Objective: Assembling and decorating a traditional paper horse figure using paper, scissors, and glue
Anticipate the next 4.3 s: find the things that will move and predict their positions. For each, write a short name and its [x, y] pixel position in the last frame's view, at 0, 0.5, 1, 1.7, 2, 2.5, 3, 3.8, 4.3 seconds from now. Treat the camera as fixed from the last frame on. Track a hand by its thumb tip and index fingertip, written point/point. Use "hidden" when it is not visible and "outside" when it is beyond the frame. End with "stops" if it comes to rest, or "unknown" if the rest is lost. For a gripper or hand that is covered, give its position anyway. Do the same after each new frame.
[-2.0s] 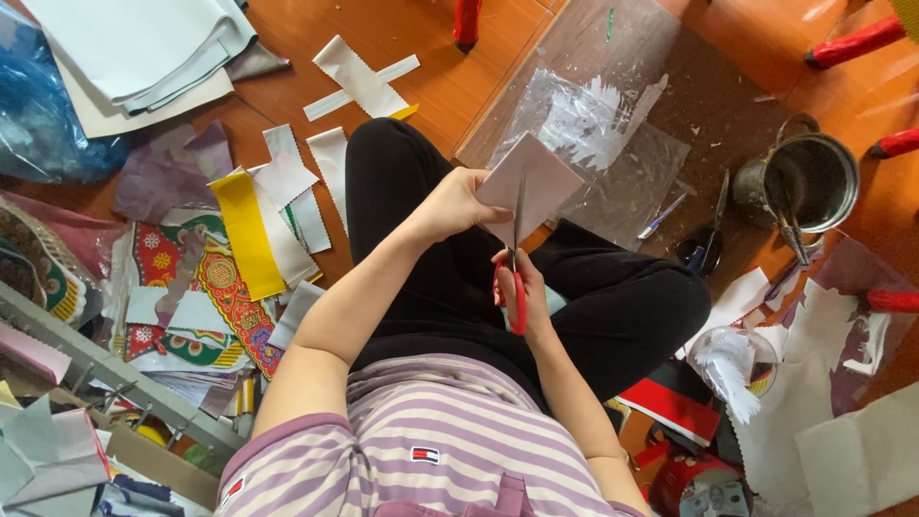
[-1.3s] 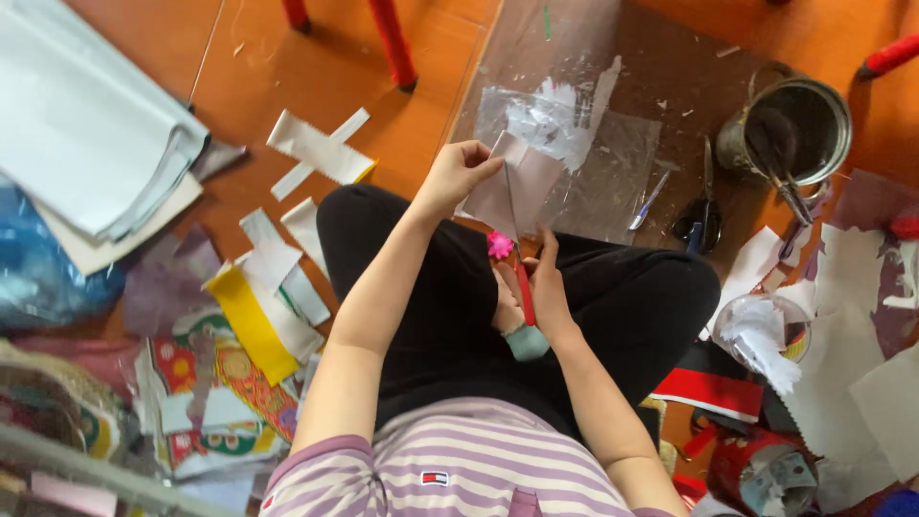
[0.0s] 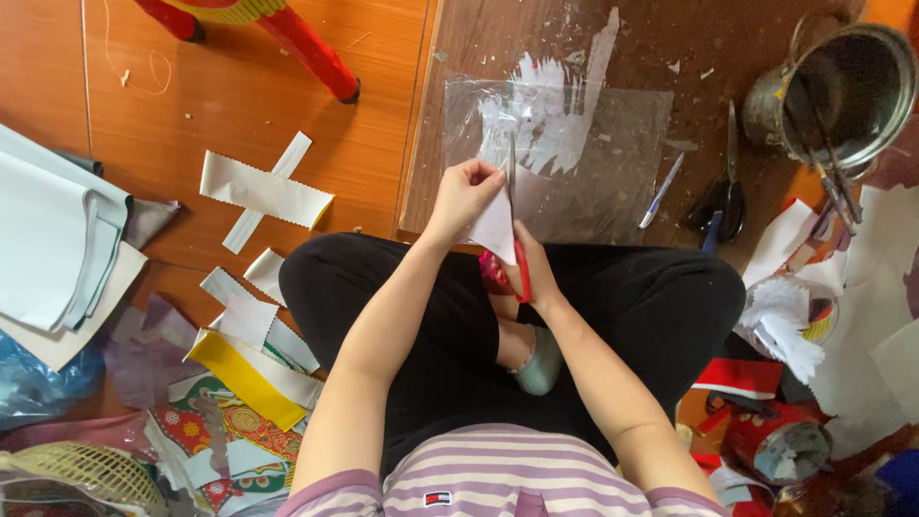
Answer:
red-handled scissors: [515, 230] [516, 231] [520, 238] [724, 190] stops
folded pale pink paper stack: [500, 213] [498, 224] [505, 218] [515, 173] stops
red paper triangle with pale back: hidden hidden hidden [523, 218] [527, 195] [538, 173] [546, 170] [552, 178] [536, 185]
left hand: [506, 176]/[502, 178] [507, 176]/[504, 179] [505, 181]/[502, 184] [498, 166]/[500, 166] [507, 169]/[509, 163] [519, 181]/[519, 170] [524, 181]/[526, 170] [525, 181]/[526, 172] [505, 186]/[509, 190]
right hand: [498, 248]/[495, 235] [494, 257]/[499, 236] [492, 261]/[506, 239] [652, 187]/[652, 169] [516, 219]/[519, 212] [521, 202]/[519, 203] [527, 198]/[521, 201] [536, 194]/[528, 188] [519, 203]/[526, 175]

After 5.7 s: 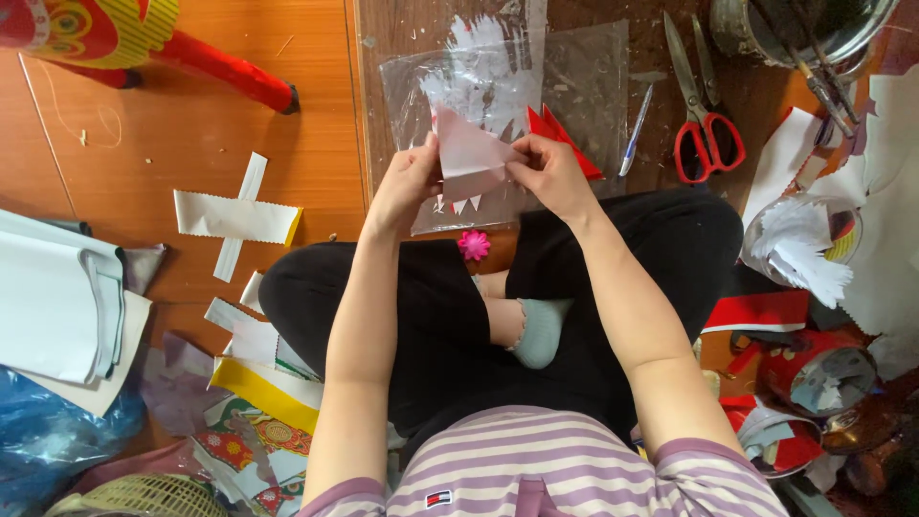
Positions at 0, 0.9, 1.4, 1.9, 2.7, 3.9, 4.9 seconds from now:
red paper triangle with pale back: [468, 155] [472, 195] [477, 199] [465, 226] [476, 217] [493, 184] [473, 216]
left hand: [439, 137]/[457, 166] [461, 184]/[462, 173] [452, 202]/[471, 192] [487, 200]/[492, 200] [490, 185]/[494, 184] [461, 183]/[480, 177] [478, 190]/[499, 181]
right hand: [505, 166]/[507, 158] [526, 165]/[525, 170] [529, 174]/[523, 179] [506, 188]/[499, 200] [493, 167]/[497, 173] [521, 145]/[523, 147] [509, 194]/[499, 201]

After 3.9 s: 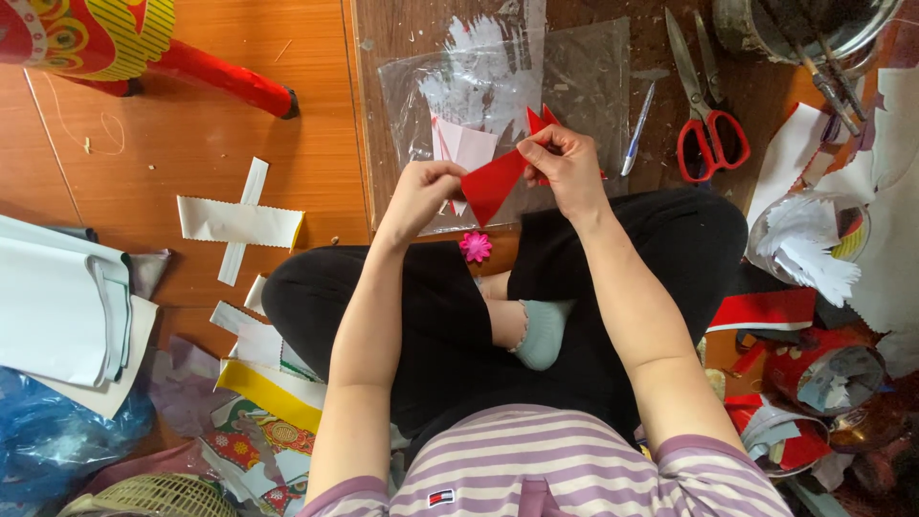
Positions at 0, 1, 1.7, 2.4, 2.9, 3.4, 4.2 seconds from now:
red paper triangle with pale back: [491, 184] [471, 216] [489, 176] [492, 176] [481, 205] [530, 158] [541, 140]
left hand: [458, 183]/[478, 177] [476, 190]/[497, 181] [494, 189]/[497, 196] [488, 188]/[496, 207] [485, 183]/[488, 179] [476, 200]/[479, 202] [462, 149]/[456, 124]
right hand: [519, 144]/[521, 146] [507, 194]/[497, 201] [500, 154]/[495, 156] [547, 119]/[542, 122] [486, 168]/[490, 170] [555, 112]/[556, 122] [476, 176]/[480, 170]

